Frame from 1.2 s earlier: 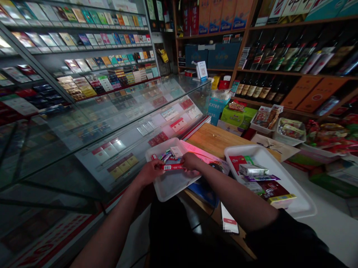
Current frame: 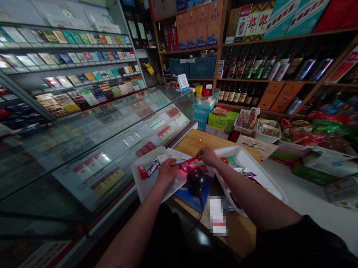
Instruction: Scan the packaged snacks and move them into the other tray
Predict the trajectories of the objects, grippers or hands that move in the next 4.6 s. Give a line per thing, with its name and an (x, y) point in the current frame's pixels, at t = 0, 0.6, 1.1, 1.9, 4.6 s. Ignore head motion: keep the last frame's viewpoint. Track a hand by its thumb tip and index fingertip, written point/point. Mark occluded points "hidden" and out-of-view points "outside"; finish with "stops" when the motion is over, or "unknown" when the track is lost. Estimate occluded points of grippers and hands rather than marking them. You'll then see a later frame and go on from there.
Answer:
long red snack packet with barcode: (189, 162) (193, 162) (201, 160) (240, 174) (243, 178)
left hand: (178, 166)/(177, 161) (183, 165)/(182, 161) (192, 161)/(192, 157) (232, 177)/(233, 172) unknown
right hand: (200, 158)/(197, 157) (206, 158)/(203, 158) (216, 155)/(212, 155) (254, 168)/(250, 166) (168, 170)/(165, 166)

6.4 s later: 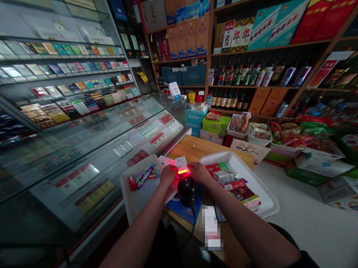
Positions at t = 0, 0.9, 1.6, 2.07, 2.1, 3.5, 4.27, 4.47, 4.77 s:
small white box: (182, 165) (204, 158) (254, 185) hidden hidden hidden hidden hidden hidden
left hand: (176, 170)/(178, 170) (201, 164)/(200, 165) (251, 185)/(252, 185) (240, 205)/(244, 190) (237, 207)/(240, 192) (141, 222)/(138, 206) (130, 182)/(132, 177) (132, 182)/(132, 179) (132, 183)/(132, 183)
right hand: (192, 169)/(186, 167) (217, 166)/(212, 161) (261, 194)/(257, 187) (259, 203)/(255, 190) (258, 204)/(253, 191) (163, 225)/(156, 207) (128, 197)/(127, 190) (128, 196)/(128, 190) (131, 193)/(133, 190)

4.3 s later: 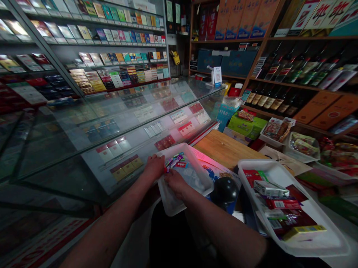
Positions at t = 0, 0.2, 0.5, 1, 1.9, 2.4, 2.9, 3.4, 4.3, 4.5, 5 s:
short red candy pack: (164, 170) (166, 170) (167, 170) (175, 160) (215, 161) (217, 166) (222, 165) (243, 163) (253, 169) stops
left hand: (164, 164)/(164, 159) (164, 165)/(164, 161) (165, 166)/(164, 166) (169, 166)/(170, 154) (218, 171)/(211, 158) (218, 174)/(214, 163) (225, 172)/(219, 161) (263, 176)/(249, 161) (302, 191)/(287, 175) (299, 191)/(285, 173) (220, 172)/(214, 161)

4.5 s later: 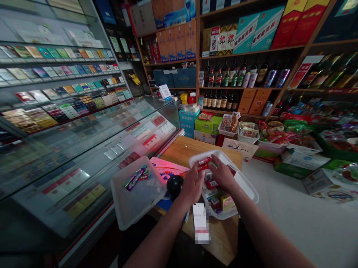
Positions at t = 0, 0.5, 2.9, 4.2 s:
long purple candy packet: (136, 178) (136, 178) (144, 179) (177, 169)
left hand: (203, 171)/(201, 161) (154, 175)/(156, 167) (134, 185)/(133, 184) (163, 173)/(162, 168)
right hand: (210, 163)/(211, 155) (169, 166)/(170, 158) (151, 170)/(151, 171) (189, 163)/(186, 157)

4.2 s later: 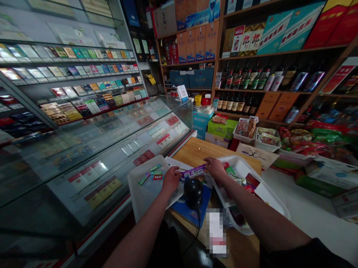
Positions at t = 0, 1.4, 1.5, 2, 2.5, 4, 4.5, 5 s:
long purple candy packet: (194, 171) (226, 169) (228, 170) (225, 172) stops
small red and blue snack packet: (158, 177) (158, 177) (158, 177) (158, 177) (158, 177) (158, 177) (157, 179) (158, 185)
left hand: (181, 174)/(180, 168) (215, 173)/(216, 166) (217, 174)/(219, 168) (226, 180)/(227, 172) (187, 207)/(186, 196) (151, 184)/(155, 178) (152, 184)/(156, 180) (156, 189)/(159, 187)
right hand: (207, 166)/(204, 160) (244, 164)/(239, 159) (246, 166)/(242, 160) (245, 173)/(242, 166) (233, 211)/(229, 198) (161, 182)/(160, 182) unknown

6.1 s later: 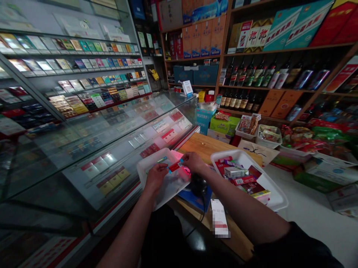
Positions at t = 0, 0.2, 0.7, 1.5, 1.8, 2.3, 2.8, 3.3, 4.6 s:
small red and blue snack packet: (175, 167) (179, 164) (187, 164) (189, 166) (190, 166) (197, 161) (221, 164) (248, 179) (240, 189)
left hand: (170, 168)/(168, 166) (174, 165)/(172, 162) (181, 162)/(181, 160) (183, 165)/(183, 162) (183, 164)/(184, 161) (190, 160)/(189, 157) (213, 162)/(213, 158) (238, 183)/(240, 180) (189, 211)/(187, 210)
right hand: (184, 163)/(182, 162) (188, 160)/(187, 160) (197, 162)/(194, 162) (200, 164)/(197, 164) (200, 164)/(198, 165) (206, 158)/(204, 159) (232, 162)/(228, 161) (261, 182)/(257, 178) (241, 217)/(237, 213)

